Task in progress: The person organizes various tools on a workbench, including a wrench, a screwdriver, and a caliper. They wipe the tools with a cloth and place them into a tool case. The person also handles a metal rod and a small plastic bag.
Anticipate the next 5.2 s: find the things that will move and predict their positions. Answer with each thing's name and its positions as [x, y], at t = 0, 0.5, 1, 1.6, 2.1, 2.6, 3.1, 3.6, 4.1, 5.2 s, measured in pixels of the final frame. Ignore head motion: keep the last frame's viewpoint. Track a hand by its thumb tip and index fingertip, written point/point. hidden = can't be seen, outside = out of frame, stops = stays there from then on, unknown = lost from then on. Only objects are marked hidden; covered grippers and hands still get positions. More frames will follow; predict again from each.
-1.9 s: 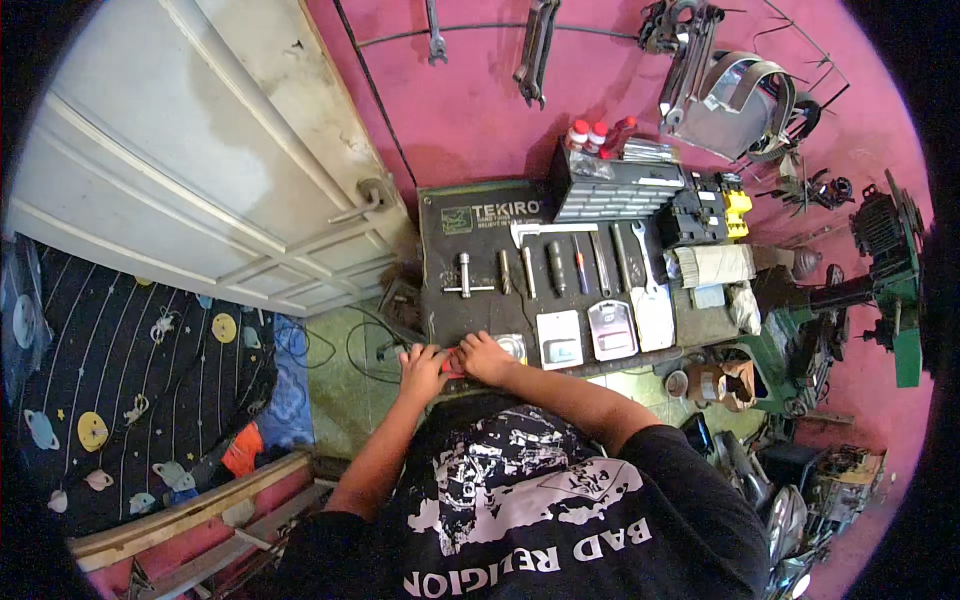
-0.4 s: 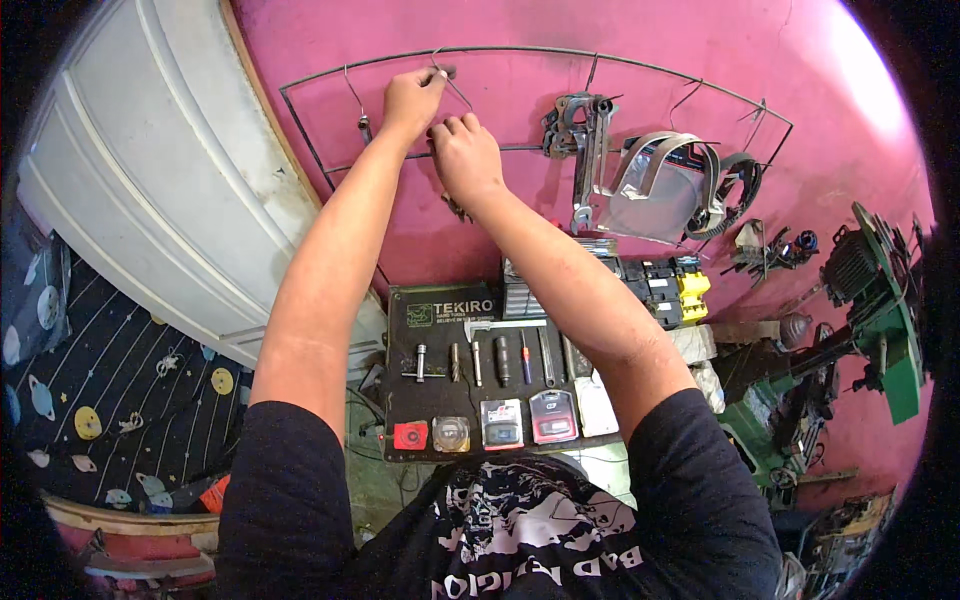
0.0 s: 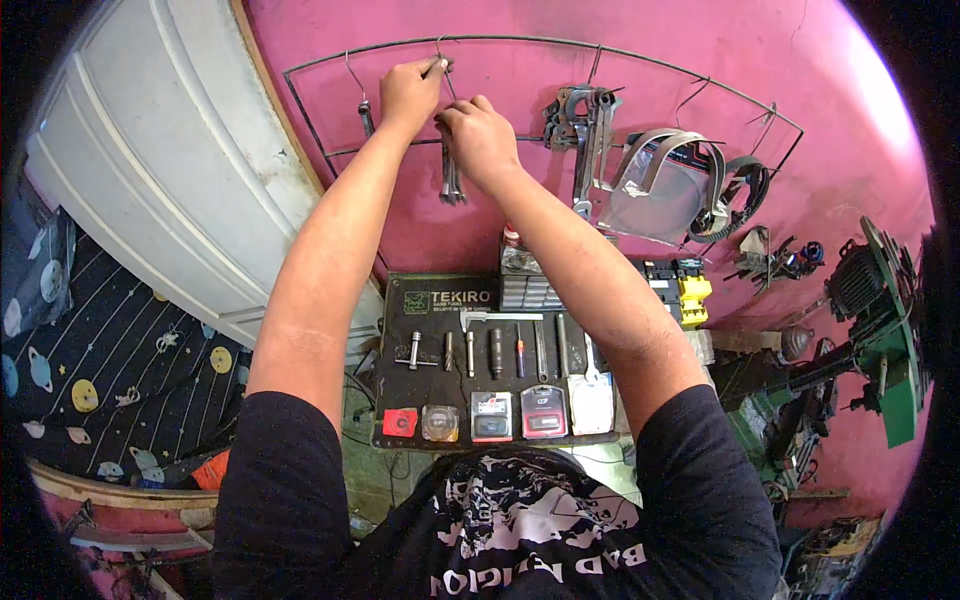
bunch of wrenches: [450, 162] [469, 156] [445, 156] [454, 157] stops
left hand: [445, 63]/[443, 63] [448, 67]/[441, 63] [435, 101]/[428, 84] [444, 277]/[442, 269] [414, 382]/[415, 377] [451, 370]/[452, 365] [460, 394]/[461, 388] [464, 410]/[462, 404] [447, 420]/[442, 411] [551, 421]/[556, 396]
right hand: [446, 126]/[446, 120] [474, 126]/[462, 115] [468, 128]/[458, 112] [502, 265]/[504, 252] [546, 373]/[550, 357] [691, 244]/[709, 230] [701, 167]/[711, 146] [670, 278]/[685, 260] [589, 433]/[589, 420] [681, 409]/[703, 380]

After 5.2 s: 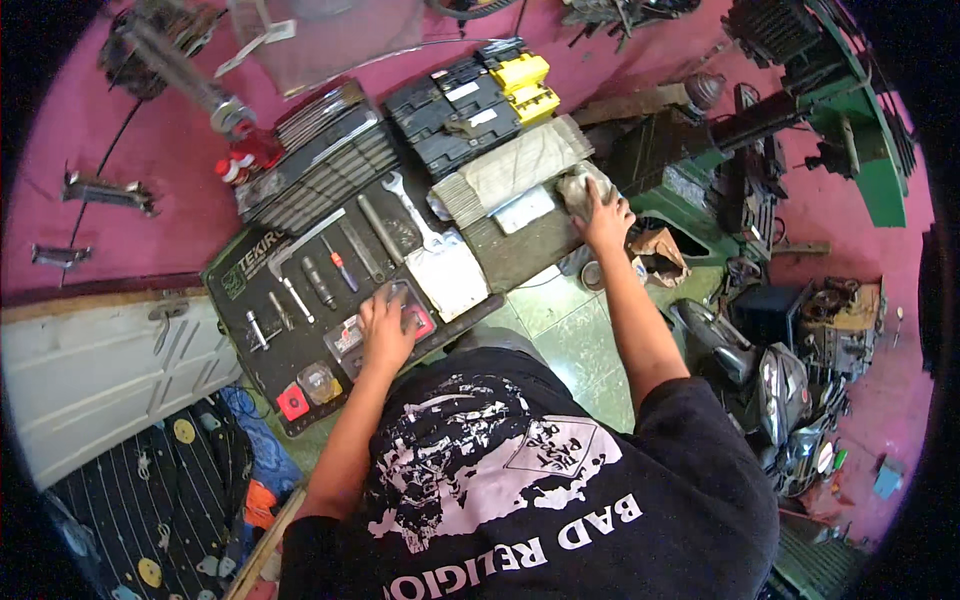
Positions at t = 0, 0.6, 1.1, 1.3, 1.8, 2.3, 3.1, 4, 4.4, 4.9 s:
small white plastic packet: [523, 210] [524, 209] [524, 214] [524, 222] [522, 224] [533, 222] [551, 221] [525, 229] [505, 224] [509, 239]
left hand: [414, 321]/[402, 291] [515, 252]/[486, 220] [507, 267]/[493, 238] [488, 267]/[476, 241] [474, 275]/[465, 263] [535, 249]/[510, 228] [542, 242]/[525, 217] [521, 243]/[502, 231] [500, 254]/[488, 229] [498, 267]/[492, 250]
right hand: [579, 219]/[591, 177] [520, 225]/[552, 222] [523, 230]/[560, 211] [537, 248]/[568, 229] [544, 254]/[536, 213] [547, 257]/[545, 227] [552, 254]/[561, 224] [543, 256]/[541, 225] [534, 225]/[510, 215] [539, 238]/[515, 231]

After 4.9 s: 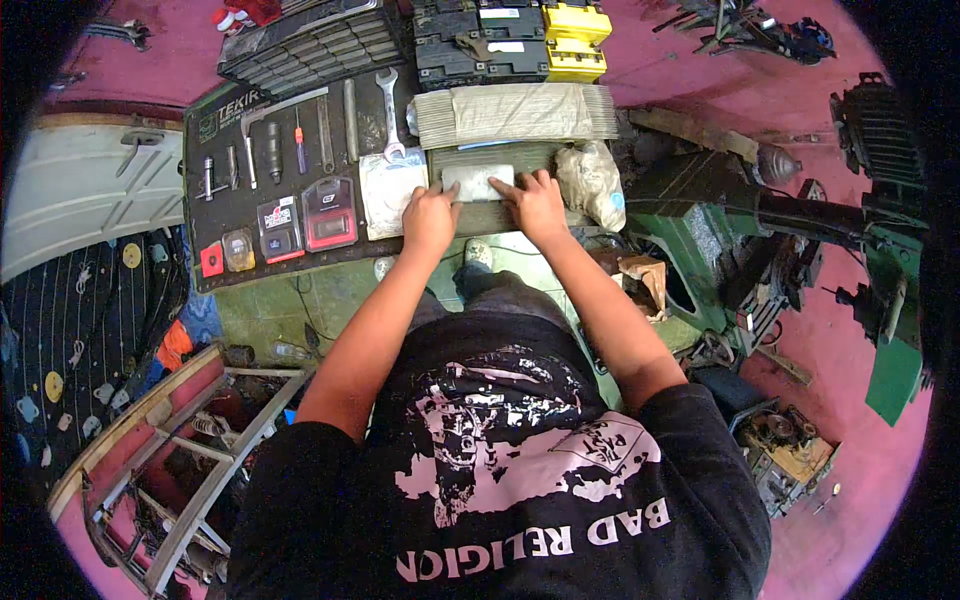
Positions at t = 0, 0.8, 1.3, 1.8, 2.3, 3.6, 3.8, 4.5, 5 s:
small white plastic packet: [478, 183] [474, 190] [479, 208] [481, 214] [479, 184] [490, 160] stops
left hand: [456, 208]/[459, 187] [488, 228]/[464, 196] [465, 230]/[460, 188] [461, 234]/[459, 196] [477, 219]/[465, 208] [472, 181]/[464, 163] [487, 169]/[471, 131] [468, 139]/[462, 105] [473, 131]/[443, 95]
right hand: [515, 198]/[493, 179] [502, 201]/[492, 172] [511, 213]/[496, 183] [508, 225]/[502, 190] [489, 220]/[497, 184] [528, 176]/[524, 152] [529, 148]/[537, 109] unknown

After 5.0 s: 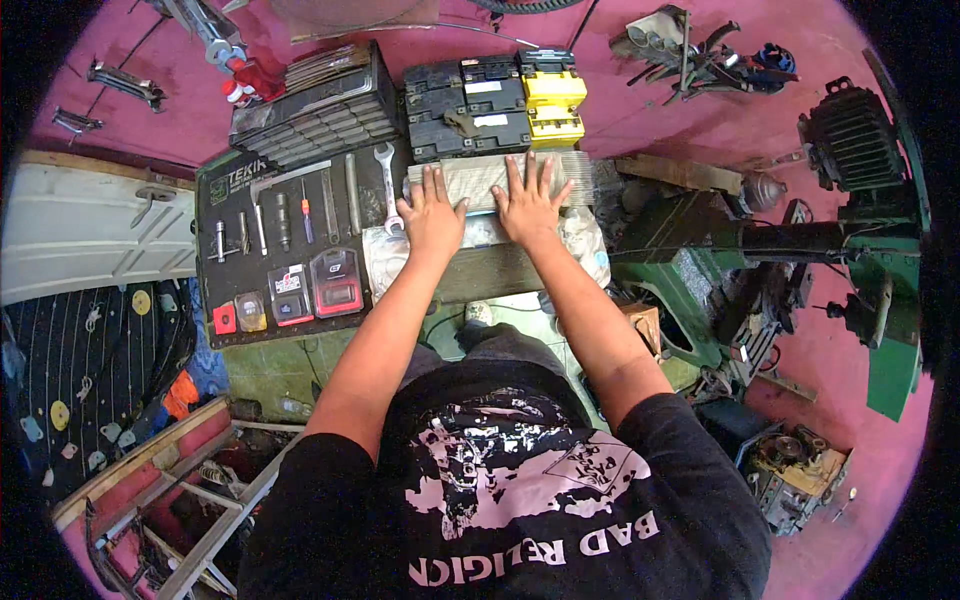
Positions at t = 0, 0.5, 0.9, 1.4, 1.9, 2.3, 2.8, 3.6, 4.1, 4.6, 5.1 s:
small dark scrap of cloth: [459, 122] [465, 122] [388, 285] [283, 315] [270, 322] [257, 319] [251, 302] [323, 272] [435, 247] [441, 247] [390, 162]
left hand: [464, 203]/[435, 171] [452, 229]/[426, 198] [377, 287]/[367, 265] [291, 309]/[293, 313] [274, 325]/[275, 321] [259, 320]/[258, 323] [261, 311]/[263, 313] [322, 283]/[323, 282] [414, 220]/[393, 219] [411, 212]/[397, 217] [422, 252]/[404, 232]
right hand: [497, 189]/[512, 157] [475, 131]/[485, 117] [403, 280]/[400, 278] [298, 318]/[307, 314] [281, 333]/[286, 321] [268, 327]/[275, 322] [267, 297]/[270, 294] [346, 268]/[345, 260] [446, 244]/[444, 244] [451, 247]/[449, 244] [396, 181]/[392, 158]

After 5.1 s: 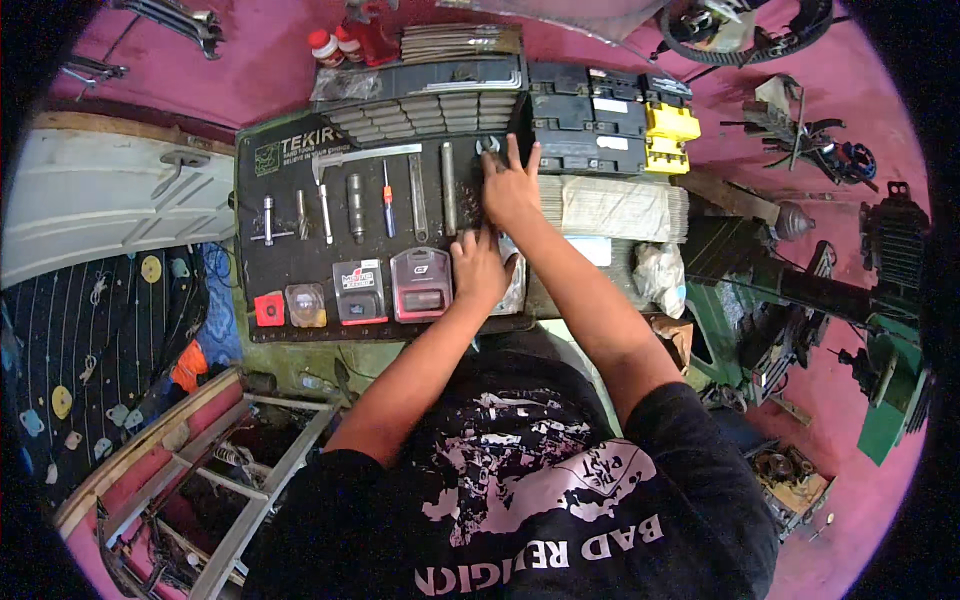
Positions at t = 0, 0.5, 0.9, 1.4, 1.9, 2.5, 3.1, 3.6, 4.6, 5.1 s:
large silver open-end wrench: [490, 156] [490, 156] [490, 156] [490, 156] [490, 156] [490, 156] [490, 156] [490, 180] [410, 282] [386, 289]
small dark scrap of cloth: [494, 159] [500, 179] [498, 177] [498, 172] [574, 196] [494, 150] [509, 198] [591, 303] [443, 248] [412, 277]
left hand: [511, 258]/[494, 234] [513, 255]/[508, 236] [517, 256]/[506, 236] [510, 253]/[502, 227] [553, 241]/[542, 203] [522, 270]/[511, 240] [516, 263]/[507, 240] [503, 223]/[485, 217] [405, 328]/[406, 334] [380, 334]/[383, 332]
right hand: [494, 179]/[488, 152] [492, 208]/[494, 175] [490, 203]/[493, 172] [502, 198]/[505, 165] [568, 240]/[577, 198] [496, 188]/[497, 149] [501, 221]/[509, 199] [591, 314]/[592, 296] [434, 249]/[428, 237] [408, 253]/[393, 255]

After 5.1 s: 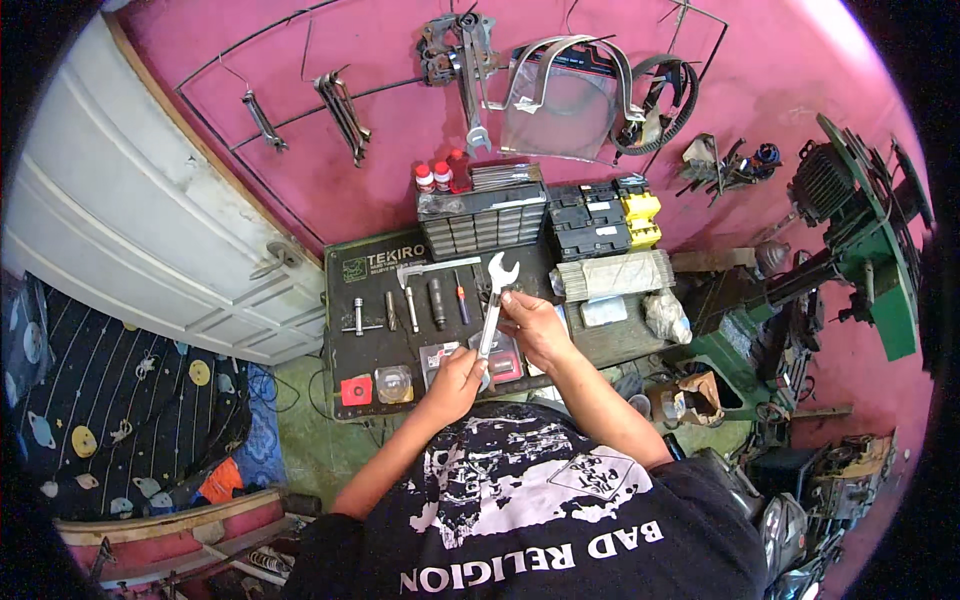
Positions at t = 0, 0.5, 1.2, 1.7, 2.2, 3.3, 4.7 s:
large silver open-end wrench: [490, 319] [447, 319] [421, 330] [426, 312] [420, 310] [423, 327] [443, 341]
small dark scrap of cloth: [506, 312] [461, 321] [446, 303] [442, 320] [439, 336] [441, 289] [490, 276]
left hand: [483, 362]/[481, 366] [452, 361]/[451, 365] [432, 362]/[432, 368] [420, 354]/[434, 342] [426, 353]/[438, 354] [431, 371]/[439, 365] [434, 382]/[449, 383]
right hand: [503, 294]/[491, 300] [453, 314]/[449, 323] [436, 300]/[434, 309] [435, 315]/[432, 323] [427, 338]/[426, 344] [457, 306]/[434, 286] [477, 285]/[479, 292]

